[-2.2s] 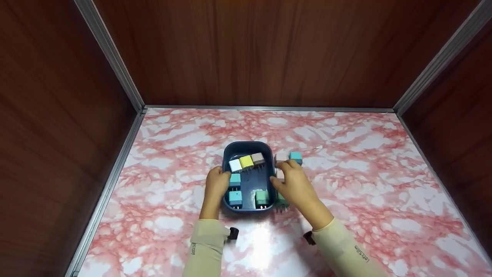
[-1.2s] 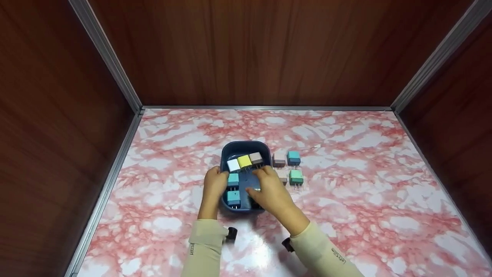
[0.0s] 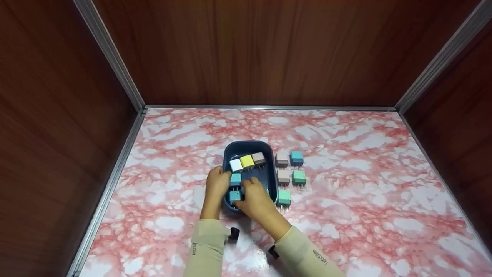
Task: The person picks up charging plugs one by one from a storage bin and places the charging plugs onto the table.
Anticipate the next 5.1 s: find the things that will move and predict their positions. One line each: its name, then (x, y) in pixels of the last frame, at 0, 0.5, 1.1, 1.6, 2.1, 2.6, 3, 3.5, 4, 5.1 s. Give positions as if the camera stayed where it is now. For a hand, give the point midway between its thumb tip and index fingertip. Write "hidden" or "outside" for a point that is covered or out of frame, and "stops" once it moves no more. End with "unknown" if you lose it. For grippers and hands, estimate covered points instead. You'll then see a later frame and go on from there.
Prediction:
blue charging plug: (235, 197) (234, 196) (234, 196) (235, 195) (235, 196) (235, 195) (235, 194) (237, 193) (238, 191) (251, 189)
right hand: (242, 191) (239, 193) (238, 195) (238, 192) (238, 193) (239, 193) (239, 192) (239, 191) (240, 188) (252, 186)

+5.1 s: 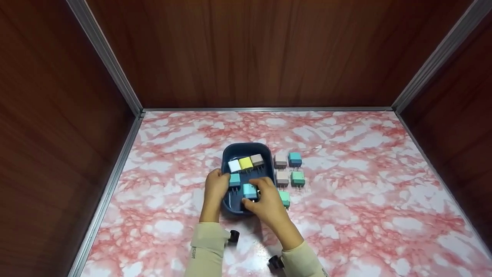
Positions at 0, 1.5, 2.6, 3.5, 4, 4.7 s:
blue charging plug: (250, 191) (281, 192) (300, 192) (301, 198) stops
right hand: (250, 188) (281, 187) (301, 187) (304, 193) stops

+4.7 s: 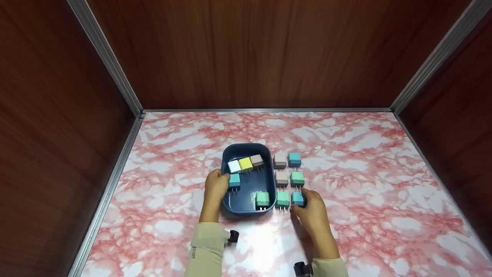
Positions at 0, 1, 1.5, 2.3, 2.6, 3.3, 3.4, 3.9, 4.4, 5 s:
green charging plug: (262, 199) (262, 199) (262, 199) (262, 199) (262, 199) hidden hidden hidden hidden (251, 195)
right hand: (301, 194) (305, 187) (286, 182) (260, 185) (258, 189) (259, 197) stops

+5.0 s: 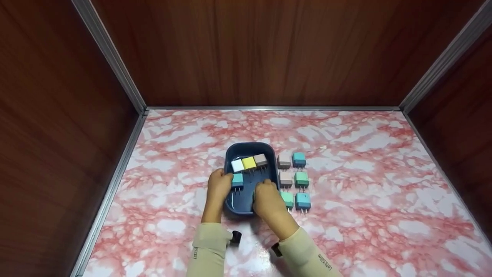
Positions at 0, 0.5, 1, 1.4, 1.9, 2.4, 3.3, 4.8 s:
green charging plug: (254, 196) (255, 191) (259, 186) (265, 184) (273, 179) (283, 174) (297, 162) (311, 155)
right hand: (263, 194) (260, 192) (262, 183) (267, 180) (276, 174) (285, 170) (301, 160) (314, 151)

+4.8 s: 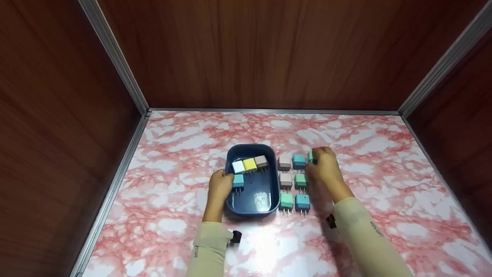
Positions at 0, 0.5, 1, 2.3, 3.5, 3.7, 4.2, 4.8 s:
right hand: (314, 153) (314, 152) (314, 156) (314, 156) (310, 147) (304, 148) (273, 156) (247, 174)

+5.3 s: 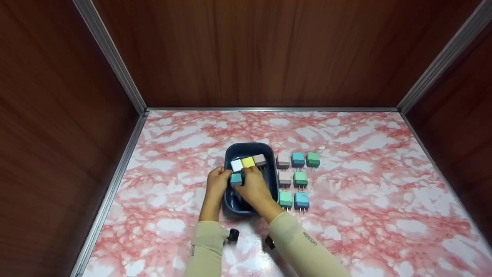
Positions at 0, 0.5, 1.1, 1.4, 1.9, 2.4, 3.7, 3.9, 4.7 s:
blue charging plug: (236, 179) (234, 179) (235, 179) (234, 179) (235, 181) (236, 180) (254, 179) (256, 180) (271, 175)
right hand: (242, 175) (239, 179) (240, 179) (240, 178) (240, 180) (241, 179) (256, 177) (258, 178) (273, 173)

